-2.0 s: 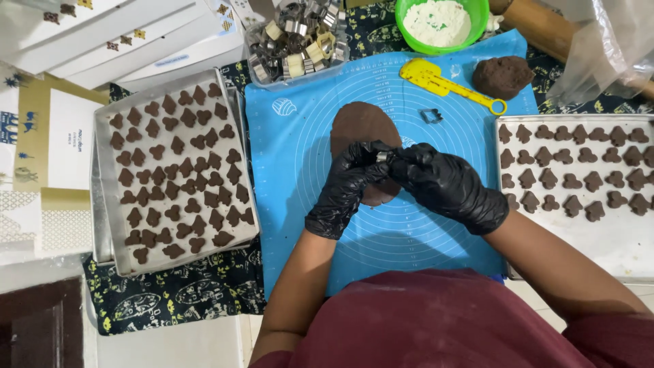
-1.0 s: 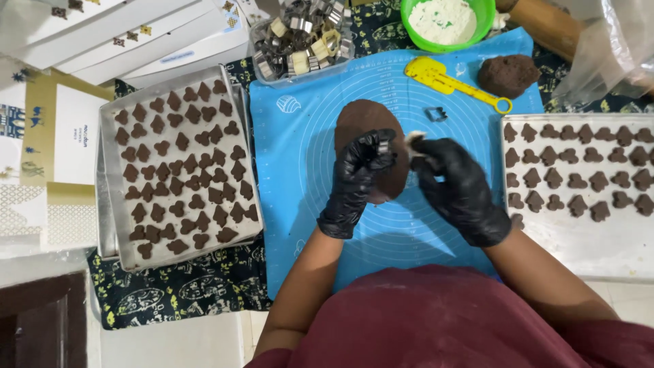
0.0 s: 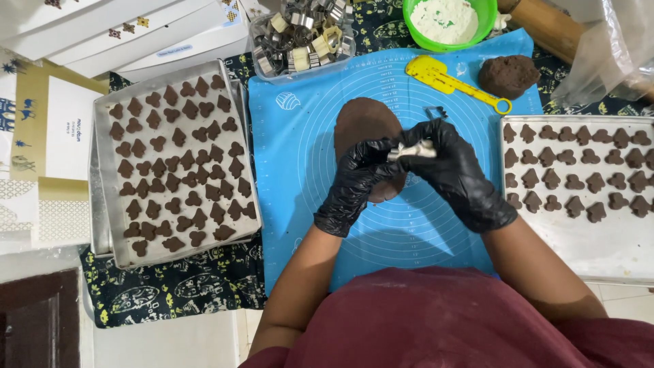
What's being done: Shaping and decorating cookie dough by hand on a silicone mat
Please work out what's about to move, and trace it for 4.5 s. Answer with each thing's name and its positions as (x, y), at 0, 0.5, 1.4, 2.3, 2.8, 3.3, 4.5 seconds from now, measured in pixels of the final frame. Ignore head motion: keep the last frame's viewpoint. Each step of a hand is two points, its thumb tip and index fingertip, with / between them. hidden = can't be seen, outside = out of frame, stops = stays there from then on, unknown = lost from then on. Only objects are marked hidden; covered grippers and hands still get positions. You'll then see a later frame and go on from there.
club-shaped metal cookie cutter: (393, 153) (396, 157) (392, 155) (412, 161) (423, 165) hidden hidden
crumpled white tissue: (417, 150) (414, 160) (434, 144) (469, 182) (436, 165) (440, 176) (538, 3)
left hand: (397, 168)/(387, 144) (400, 166)/(392, 149) (380, 159)/(386, 145) (435, 198)/(447, 193) (407, 167)/(434, 161) (417, 170)/(418, 159) (379, 158)/(391, 145)
right hand: (392, 159)/(404, 138) (389, 156)/(398, 147) (427, 133)/(426, 128) (453, 186)/(451, 171) (449, 172)/(448, 151) (440, 192)/(451, 166) (522, 10)/outside

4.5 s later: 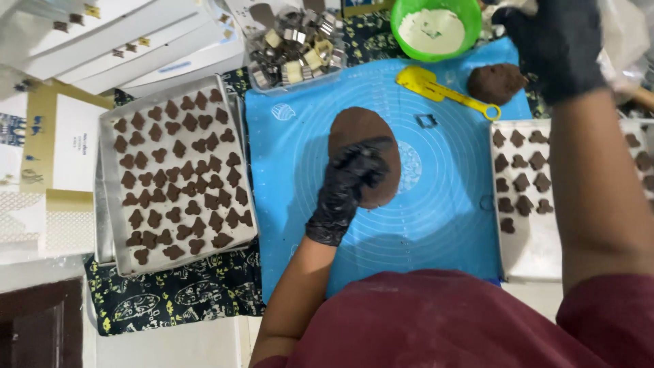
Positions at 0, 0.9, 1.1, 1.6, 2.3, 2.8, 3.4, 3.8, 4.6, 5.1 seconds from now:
club-shaped metal cookie cutter: hidden hidden hidden hidden (368, 168) (363, 166) (362, 166) (358, 148) (350, 111) (353, 112)
crumpled white tissue: (519, 7) (499, 28) stops
left hand: (369, 161)/(382, 147) (310, 129)/(320, 117) (312, 130)/(322, 118) (326, 134)/(329, 128) (362, 152)/(341, 118) (288, 135)/(300, 112) (290, 126)/(312, 102) (291, 126)/(316, 103) (325, 131)/(314, 111) (327, 141)/(310, 111)
right hand: (506, 15)/outside (397, 217)/(394, 214) (411, 222)/(410, 225) (378, 206)/(392, 182) (399, 176)/(395, 136) (364, 136)/(371, 117) (379, 121)/(391, 131) (354, 159)/(370, 132) (345, 122)/(356, 103) (386, 85)/(380, 74)

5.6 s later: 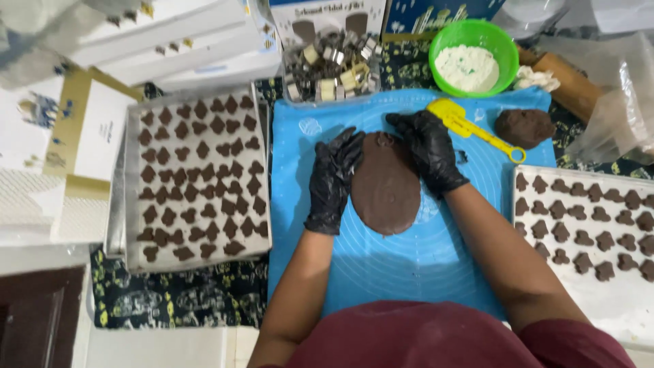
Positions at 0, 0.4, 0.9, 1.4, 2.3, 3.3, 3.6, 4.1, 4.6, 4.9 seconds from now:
left hand: (322, 143)/(353, 127) (332, 143)/(347, 120) (311, 143)/(343, 113) (310, 144)/(342, 117) (305, 143)/(340, 123) (309, 142)/(339, 122) (308, 140)/(339, 121) (306, 141)/(337, 123) (303, 141)/(336, 121) (300, 141)/(332, 120)
right hand: (391, 124)/(397, 114) (391, 137)/(400, 115) (381, 149)/(383, 139) (475, 85)/(481, 84) (524, 72)/(530, 59) (528, 63)/(550, 86) (391, 174)/(389, 132) (378, 167)/(371, 133) (456, 140)/(448, 115) (435, 160)/(431, 134)

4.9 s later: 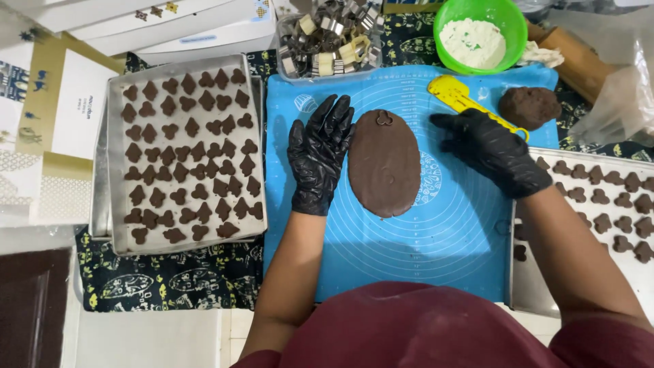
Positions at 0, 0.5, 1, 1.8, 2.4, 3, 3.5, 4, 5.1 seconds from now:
club-shaped metal cookie cutter: (383, 119) (383, 119) (383, 119) (382, 119) (397, 120) (409, 112) (371, 117) (385, 100) hidden
right hand: (436, 141)/(433, 114) (391, 133)/(406, 108) (405, 136)/(411, 99) (387, 170)/(388, 120) (402, 109)/(409, 101) (402, 110)/(412, 98) (383, 107)/(375, 104) (378, 105)/(376, 102) (397, 147)/(386, 113)

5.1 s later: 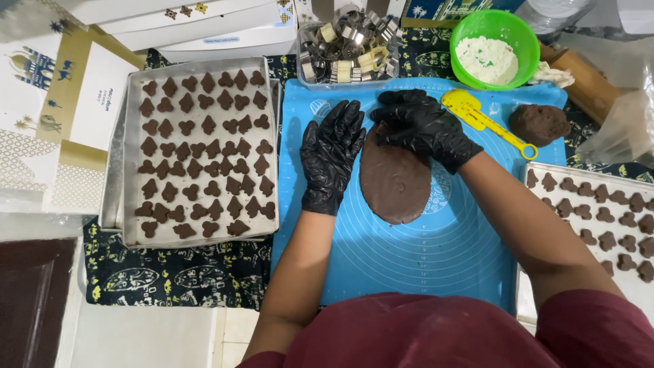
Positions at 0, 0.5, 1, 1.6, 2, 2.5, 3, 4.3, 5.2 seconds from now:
club-shaped metal cookie cutter: hidden hidden hidden hidden hidden (388, 137) (394, 132) hidden (376, 143)
right hand: (410, 157)/(402, 124) (384, 163)/(371, 124) (394, 159)/(381, 121) (373, 142)/(386, 111) (394, 111)/(426, 86) (399, 115)/(416, 113) (396, 106)/(407, 103) (405, 119)/(403, 111) (401, 127)/(395, 108)

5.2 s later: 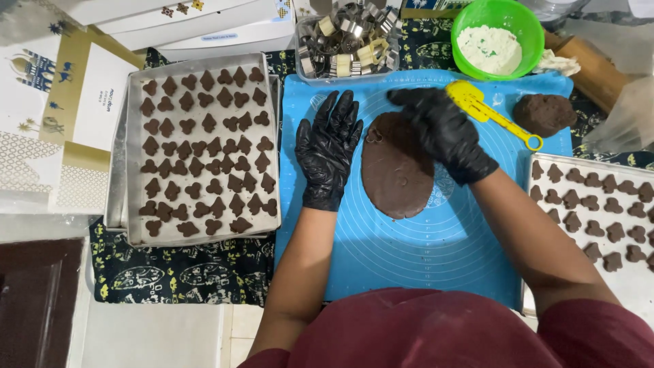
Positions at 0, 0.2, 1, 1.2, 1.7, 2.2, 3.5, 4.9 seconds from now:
right hand: (399, 118)/(393, 99) (375, 162)/(371, 133) (383, 133)/(389, 112) (371, 119)/(379, 101) (371, 116)/(383, 108) (455, 109)/(458, 107) (409, 154)/(414, 122) (404, 164)/(401, 130)

